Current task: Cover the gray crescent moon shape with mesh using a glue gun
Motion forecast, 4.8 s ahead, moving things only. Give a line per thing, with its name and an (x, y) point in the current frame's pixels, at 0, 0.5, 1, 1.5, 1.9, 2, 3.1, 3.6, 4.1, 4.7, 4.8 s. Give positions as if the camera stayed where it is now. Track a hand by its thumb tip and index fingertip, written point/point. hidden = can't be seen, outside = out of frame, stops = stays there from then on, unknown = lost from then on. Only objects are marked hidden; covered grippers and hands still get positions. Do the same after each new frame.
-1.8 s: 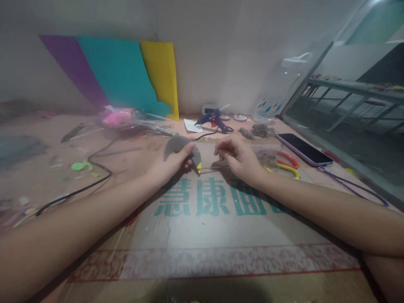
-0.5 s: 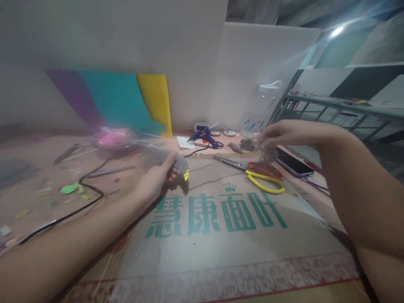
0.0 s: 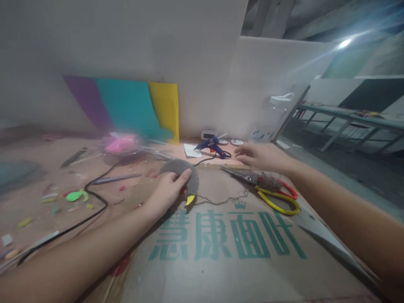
gray yarn-wrapped crescent moon: (183, 167) (184, 167) (186, 167) (182, 164) (177, 162) (177, 162) (177, 160) (176, 160) (178, 162) stops
blue hot glue gun: (210, 144) (210, 145) (236, 134) (235, 178) (225, 182) (226, 182) (228, 190) (234, 195) (228, 189) stops
right hand: (236, 157)/(235, 155) (211, 152)/(211, 149) (226, 145)/(226, 143) (227, 185)/(227, 186) (221, 189)/(220, 179) (221, 189)/(220, 180) (219, 199)/(216, 189) (221, 205)/(221, 193) (219, 194)/(224, 197) stops

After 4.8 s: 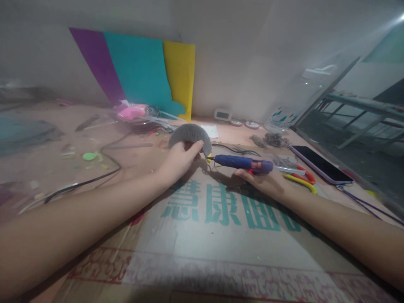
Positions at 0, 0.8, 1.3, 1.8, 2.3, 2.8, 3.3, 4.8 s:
blue hot glue gun: (244, 163) (243, 164) (242, 164) (242, 163) (243, 162) (243, 161) (242, 161) (226, 118)

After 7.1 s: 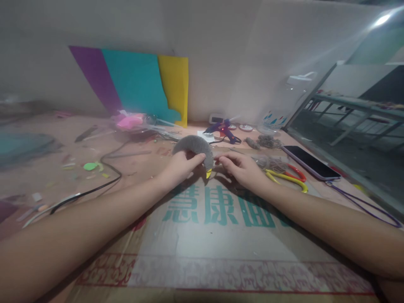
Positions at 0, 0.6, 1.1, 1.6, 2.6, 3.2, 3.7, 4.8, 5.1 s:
gray yarn-wrapped crescent moon: (196, 144) (194, 142) (193, 140) (205, 150) (222, 135) (221, 138) (200, 148) (190, 142) (196, 150)
left hand: (206, 154)/(204, 161) (204, 150)/(201, 163) (203, 149)/(200, 162) (214, 161)/(209, 163) (213, 161)/(215, 170) (213, 158)/(202, 178) (210, 160)/(205, 172) (203, 150)/(201, 162) (208, 158)/(202, 159)
right hand: (218, 158)/(215, 162) (216, 162)/(213, 151) (217, 175)/(216, 171) (219, 161)/(219, 162) (227, 150)/(229, 154) (227, 152)/(226, 158) (219, 159)/(215, 158) (210, 175)/(204, 168) (212, 175)/(210, 183)

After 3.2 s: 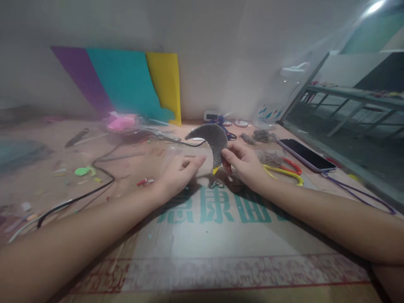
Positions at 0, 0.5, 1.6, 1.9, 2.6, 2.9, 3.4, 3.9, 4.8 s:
gray yarn-wrapped crescent moon: (214, 136) (194, 147) (183, 141) (190, 149) (191, 146) (192, 147) (196, 137) (194, 139) (192, 138)
left hand: (206, 156)/(196, 177) (205, 159)/(200, 171) (197, 148)/(195, 160) (202, 156)/(197, 157) (204, 158)/(205, 172) (205, 158)/(204, 175) (212, 166)/(204, 162) (210, 169)/(214, 157) (209, 165)/(212, 154)
right hand: (220, 150)/(221, 155) (213, 157)/(210, 156) (204, 173)/(199, 167) (207, 174)/(205, 181) (212, 160)/(214, 164) (212, 160)/(213, 164) (214, 157)/(217, 163) (213, 160)/(215, 166) (215, 163)/(212, 165)

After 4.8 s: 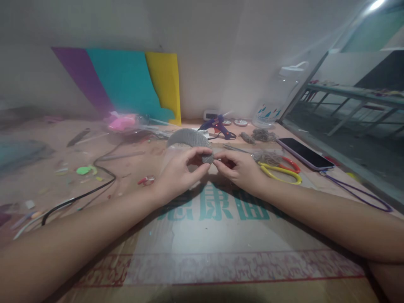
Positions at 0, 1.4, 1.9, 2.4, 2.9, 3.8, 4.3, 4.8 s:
gray yarn-wrapped crescent moon: (191, 137) (191, 138) (192, 138) (192, 137) (194, 137) (198, 139) (197, 137) (197, 145)
left hand: (208, 164)/(211, 153) (208, 165)/(211, 154) (208, 165)/(212, 154) (207, 163)/(212, 154) (201, 154)/(208, 146) (207, 162)/(207, 152) (206, 163)/(207, 152) (209, 161)/(206, 157)

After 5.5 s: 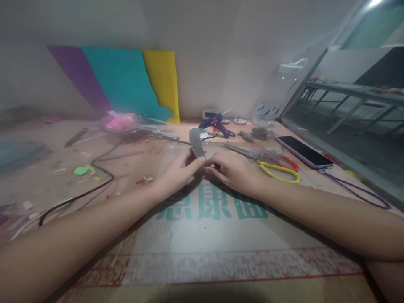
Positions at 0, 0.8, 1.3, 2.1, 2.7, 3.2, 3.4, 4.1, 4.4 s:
gray yarn-wrapped crescent moon: (196, 143) (190, 134) (184, 142) (184, 141) (185, 141) (185, 141) (185, 141) (182, 141) (180, 140)
blue hot glue gun: (215, 121) (215, 121) (215, 121) (215, 121) (216, 118) (216, 112) (210, 117) (227, 106) (247, 144)
gray yarn bundle with loose strand: (267, 156) (267, 156) (267, 155) (228, 165) stops
left hand: (206, 158)/(207, 156) (194, 148)/(191, 150) (199, 153)/(197, 160) (199, 152)/(196, 162) (200, 152)/(198, 162) (200, 153)/(197, 163) (200, 153)/(198, 163) (198, 149)/(195, 161) (196, 148)/(192, 163)
right hand: (208, 169)/(208, 169) (211, 156)/(211, 163) (213, 153)/(212, 157) (222, 129)/(225, 126) (218, 127)/(218, 123) (216, 124)/(215, 123) (210, 129)/(212, 128) (221, 120)/(218, 119) (236, 154)/(239, 160)

